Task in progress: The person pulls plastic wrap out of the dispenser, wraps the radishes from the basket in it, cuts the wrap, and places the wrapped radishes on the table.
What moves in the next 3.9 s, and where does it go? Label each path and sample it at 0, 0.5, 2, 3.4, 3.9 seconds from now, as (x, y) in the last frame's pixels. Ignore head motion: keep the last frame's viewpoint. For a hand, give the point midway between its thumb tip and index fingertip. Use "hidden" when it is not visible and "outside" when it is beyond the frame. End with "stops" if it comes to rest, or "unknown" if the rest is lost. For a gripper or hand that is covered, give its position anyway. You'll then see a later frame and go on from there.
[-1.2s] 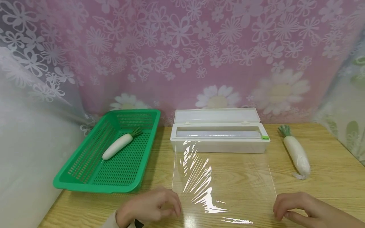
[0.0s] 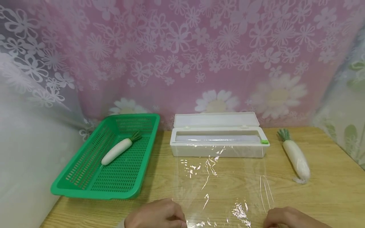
left hand: (189, 226) (187, 211) (143, 148) (129, 139) (124, 139)
right hand: outside (272, 207) (267, 205) stops

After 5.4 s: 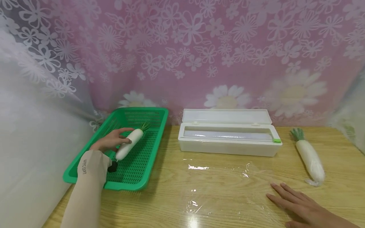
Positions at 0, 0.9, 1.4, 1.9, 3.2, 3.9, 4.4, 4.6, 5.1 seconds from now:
white radish with green leaves: (129, 144) (139, 136) (151, 136) (158, 135) (200, 153) (221, 168) (228, 177) (230, 181) (233, 192)
left hand: (137, 135) (145, 126) (159, 127) (166, 128) (209, 153) (226, 174) (231, 184) (232, 189) (235, 197)

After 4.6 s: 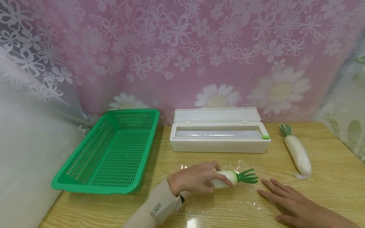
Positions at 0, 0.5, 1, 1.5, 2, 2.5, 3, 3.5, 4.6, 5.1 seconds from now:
white radish with green leaves: (221, 179) (225, 189) (226, 193) (225, 190) (225, 189) (219, 188) (219, 188) (219, 188) (219, 188) (219, 185)
clear plastic wrap sheet: (222, 193) (222, 193) (222, 193) (222, 193) (222, 193) (222, 193) (224, 177) (223, 177) (224, 175) (223, 173)
left hand: (224, 186) (226, 195) (229, 198) (230, 198) (227, 196) (207, 197) (184, 214) (183, 206) (184, 184) (183, 177)
right hand: (267, 203) (268, 203) (268, 202) (270, 200) (274, 202) (279, 216) (280, 218) (280, 210) (279, 185) (274, 183)

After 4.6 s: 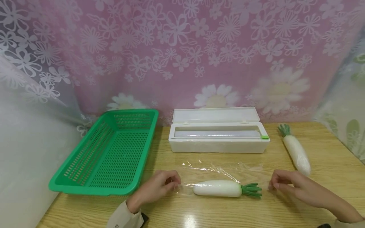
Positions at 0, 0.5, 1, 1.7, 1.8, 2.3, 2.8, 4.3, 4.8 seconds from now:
white radish with green leaves: (218, 188) (218, 185) (217, 180) (216, 173) (216, 171) (216, 168) (215, 168) (214, 157) (213, 156)
clear plastic wrap sheet: (222, 177) (222, 175) (222, 173) (220, 170) (220, 170) (220, 167) (219, 167) (218, 156) (217, 156)
left hand: (183, 185) (182, 178) (184, 178) (183, 172) (183, 170) (183, 167) (183, 163) (187, 156) (187, 155)
right hand: (278, 185) (273, 183) (271, 179) (270, 171) (269, 170) (268, 167) (265, 166) (252, 154) (250, 154)

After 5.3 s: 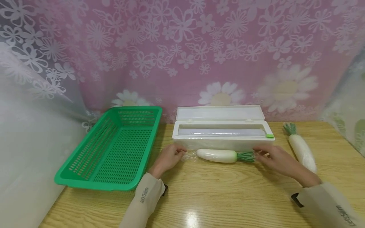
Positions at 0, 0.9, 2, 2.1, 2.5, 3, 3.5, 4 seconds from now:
clear plastic wrap sheet: (221, 155) (222, 156) (229, 157) stops
left hand: (189, 152) (191, 149) (224, 141) (227, 139) (239, 134) (258, 131) (272, 132) (274, 135)
right hand: (256, 153) (276, 150) (268, 131) stops

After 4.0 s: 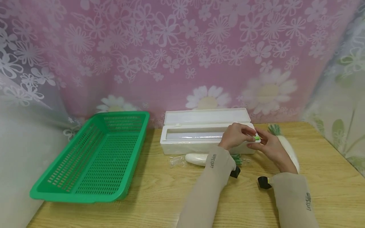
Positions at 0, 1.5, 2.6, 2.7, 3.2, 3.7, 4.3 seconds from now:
small green slide cutter: (257, 137) (253, 138) (251, 137) (251, 137) (219, 137) (183, 138) (170, 139)
left hand: (259, 137) (255, 137) (254, 137) (254, 137) (223, 137) (187, 137) (174, 138)

